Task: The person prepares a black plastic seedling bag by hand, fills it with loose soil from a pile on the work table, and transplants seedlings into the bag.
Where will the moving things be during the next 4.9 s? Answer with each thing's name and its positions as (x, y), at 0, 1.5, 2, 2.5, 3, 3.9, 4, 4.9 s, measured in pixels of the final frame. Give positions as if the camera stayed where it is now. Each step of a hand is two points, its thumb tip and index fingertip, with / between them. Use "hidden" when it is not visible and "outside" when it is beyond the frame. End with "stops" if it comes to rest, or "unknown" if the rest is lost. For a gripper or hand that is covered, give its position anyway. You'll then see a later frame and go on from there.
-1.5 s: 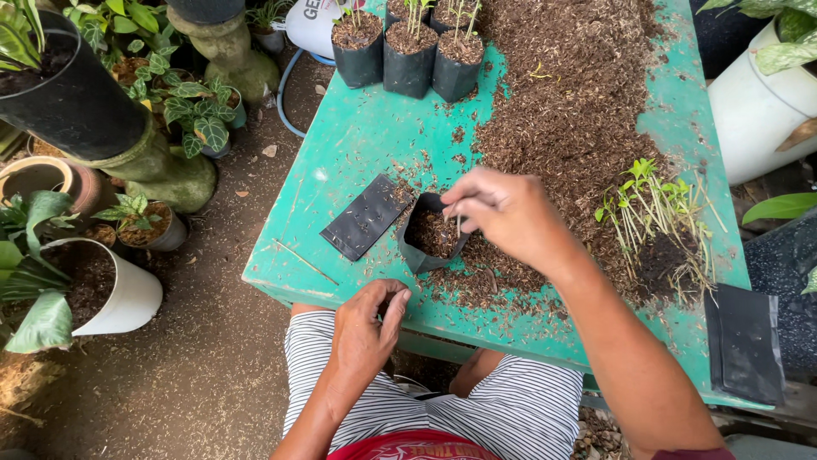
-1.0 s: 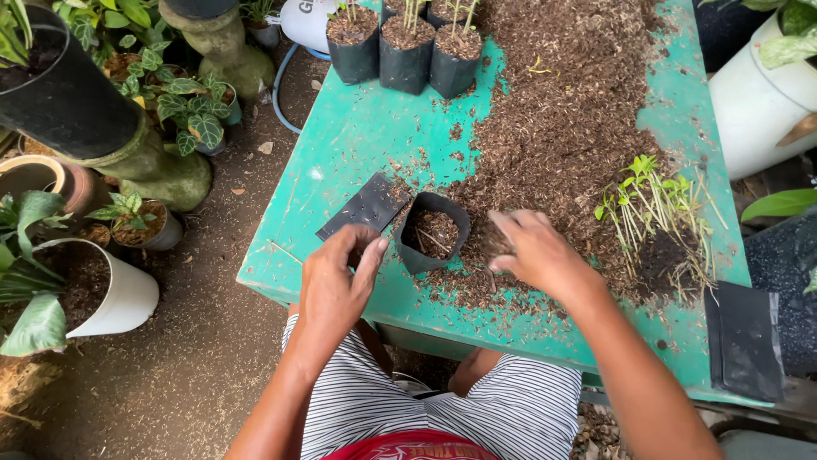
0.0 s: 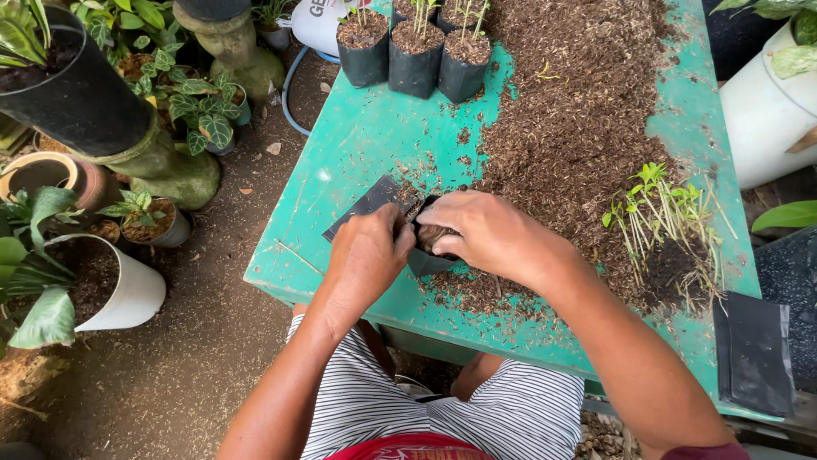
open black plastic seedling bag: (431, 240) (439, 243) (438, 246) (445, 241) (445, 242) (456, 249) stops
left hand: (409, 231)/(400, 236) (429, 253)/(425, 254) (420, 265)/(426, 271) (423, 268)/(426, 262) (415, 283)/(400, 246) (462, 292)/(418, 217) (463, 292)/(419, 217) (462, 291)/(424, 222)
right hand: (432, 240)/(420, 223) (443, 287)/(443, 270) (453, 279)/(449, 264) (519, 291)/(516, 295) (495, 220)/(494, 202) (537, 272)/(519, 246) (538, 268)/(524, 247) (448, 284)/(445, 252)

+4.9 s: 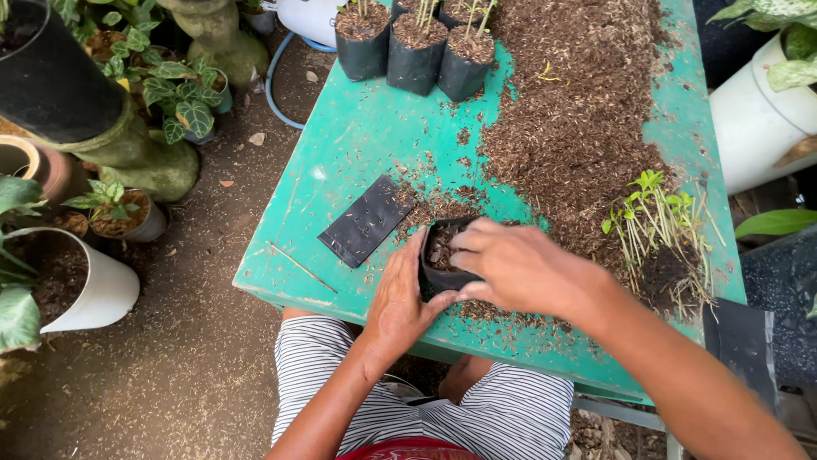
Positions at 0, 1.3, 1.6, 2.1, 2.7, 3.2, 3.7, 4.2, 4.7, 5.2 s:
open black plastic seedling bag: (451, 257) (457, 260) (457, 261) (457, 264) (453, 259) (434, 252) (438, 265) (480, 249) (479, 251) (472, 251)
left hand: (462, 297)/(424, 226) (460, 300)/(427, 229) (459, 300)/(430, 231) (464, 312)/(436, 248) (462, 308)/(436, 233) (447, 294)/(411, 224) (447, 304)/(417, 232) (481, 289)/(454, 217) (465, 298)/(450, 223) (470, 298)/(452, 223)
right hand: (452, 292)/(447, 258) (463, 289)/(464, 282) (459, 293)/(458, 291) (453, 293)/(455, 293) (494, 285)/(477, 261) (491, 301)/(474, 295) (484, 240)/(479, 224) (561, 286)/(548, 275) (540, 260)/(531, 245) (513, 239)/(496, 221)

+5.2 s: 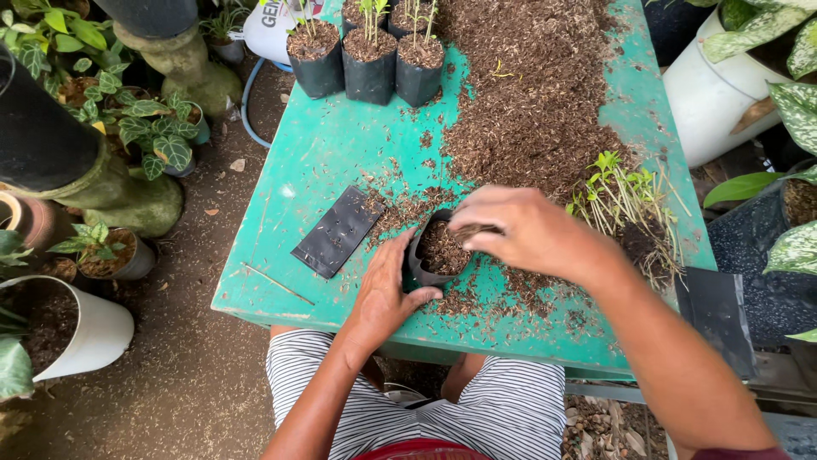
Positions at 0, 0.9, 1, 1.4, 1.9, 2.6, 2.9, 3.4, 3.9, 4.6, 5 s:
left hand: (442, 295)/(416, 224) (442, 295)/(410, 220) (441, 299)/(431, 238) (429, 281)/(419, 278) (439, 289)/(426, 262) (431, 275)/(417, 269) (424, 278)/(420, 281) (424, 278)/(428, 277) (443, 307)/(422, 231) (440, 295)/(413, 234) (435, 301)/(412, 243)
right hand: (468, 233)/(450, 218) (465, 292)/(463, 269) (467, 289)/(466, 276) (450, 294)/(443, 263) (462, 281)/(460, 258) (458, 284)/(459, 274) (439, 299)/(437, 275) (452, 301)/(450, 265) (448, 310)/(445, 274) (450, 297)/(457, 281) (441, 298)/(446, 267)

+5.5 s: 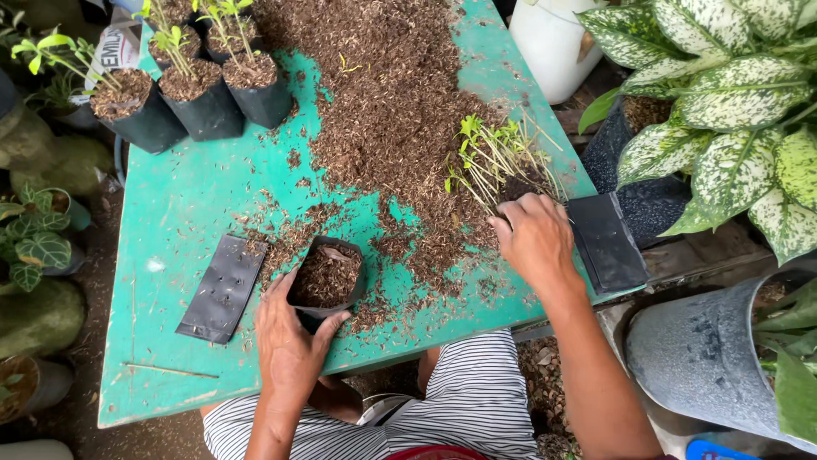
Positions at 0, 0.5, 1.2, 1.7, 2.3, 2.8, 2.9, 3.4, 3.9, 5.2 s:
small bunch of green seedlings: hidden (469, 196) (457, 244) (448, 251) (457, 250) (449, 254) (470, 249) (470, 258) (439, 255) (447, 247)
left hand: (349, 317)/(293, 271) (344, 337)/(283, 290) (463, 278)/(467, 275) (447, 274)/(452, 277) (450, 280)/(453, 281) (452, 294)/(454, 288) (453, 293)/(452, 289) (455, 299)/(455, 300) (434, 299)/(434, 296) (410, 298)/(413, 290)
right hand: (490, 220)/(499, 211) (500, 227)/(506, 230) (480, 269)/(475, 275) (465, 288)/(464, 282) (490, 227)/(486, 230) (496, 257)/(490, 251) (483, 276)/(478, 273) (463, 292)/(467, 294) (506, 215)/(498, 222) (247, 427)/(247, 429)

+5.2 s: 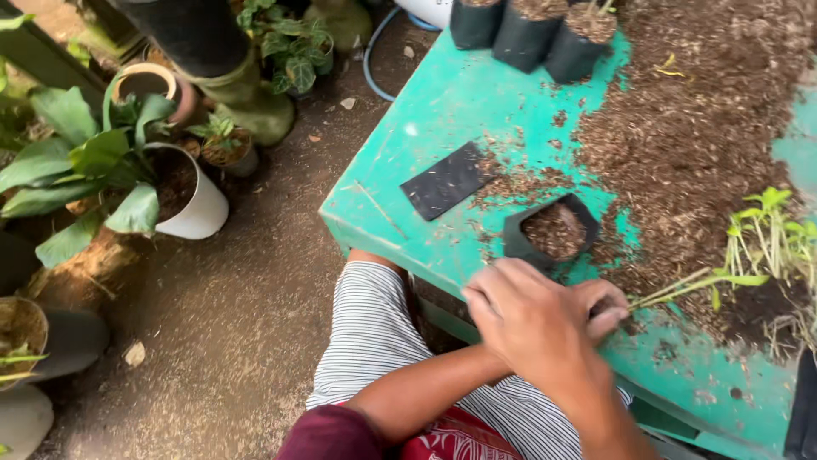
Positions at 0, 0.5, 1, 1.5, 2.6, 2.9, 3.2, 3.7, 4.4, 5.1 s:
small bunch of green seedlings: (683, 286) (684, 302) (626, 271) (633, 265) stops
thin curved leafless stem: hidden (401, 233) (408, 218) stops
left hand: (603, 302)/(607, 297) (624, 325)/(624, 316) (599, 304)/(599, 305) (607, 296)/(607, 295) stops
right hand: (470, 290)/(469, 292) (421, 250)/(426, 246) (711, 321)/(708, 313) outside outside (816, 327)/(804, 325) outside (798, 260)/(790, 267) (799, 273)/(791, 277) (788, 299)/(784, 309)

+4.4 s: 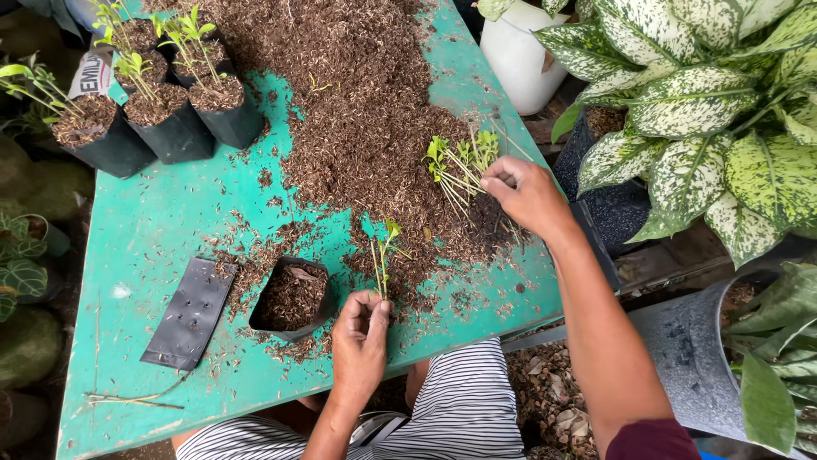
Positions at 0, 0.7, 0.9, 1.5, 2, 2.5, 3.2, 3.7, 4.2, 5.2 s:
small bunch of green seedlings: (383, 262) (383, 262) (383, 261) (372, 260) (372, 261) (369, 262) (373, 262) (376, 256) (340, 240) (277, 242)
short pale leafless stem: hidden (462, 196) (451, 204) (430, 240) stops
left hand: (383, 304)/(383, 301) (384, 304)/(383, 303) (385, 303)/(385, 303) (372, 306)/(374, 307) (372, 306)/(373, 305) (370, 306)/(369, 304) (372, 306)/(373, 304) (377, 302)/(378, 301) (342, 295)/(340, 288) (272, 284)/(266, 273)
right hand: (487, 182)/(487, 187) (467, 229)/(473, 235) (451, 246)/(457, 254) (449, 250)/(451, 250) (460, 200)/(466, 201) (479, 203)/(478, 210) (509, 211)/(510, 220) (471, 216)/(474, 224) (325, 298)/(333, 300) (287, 281)/(280, 286)

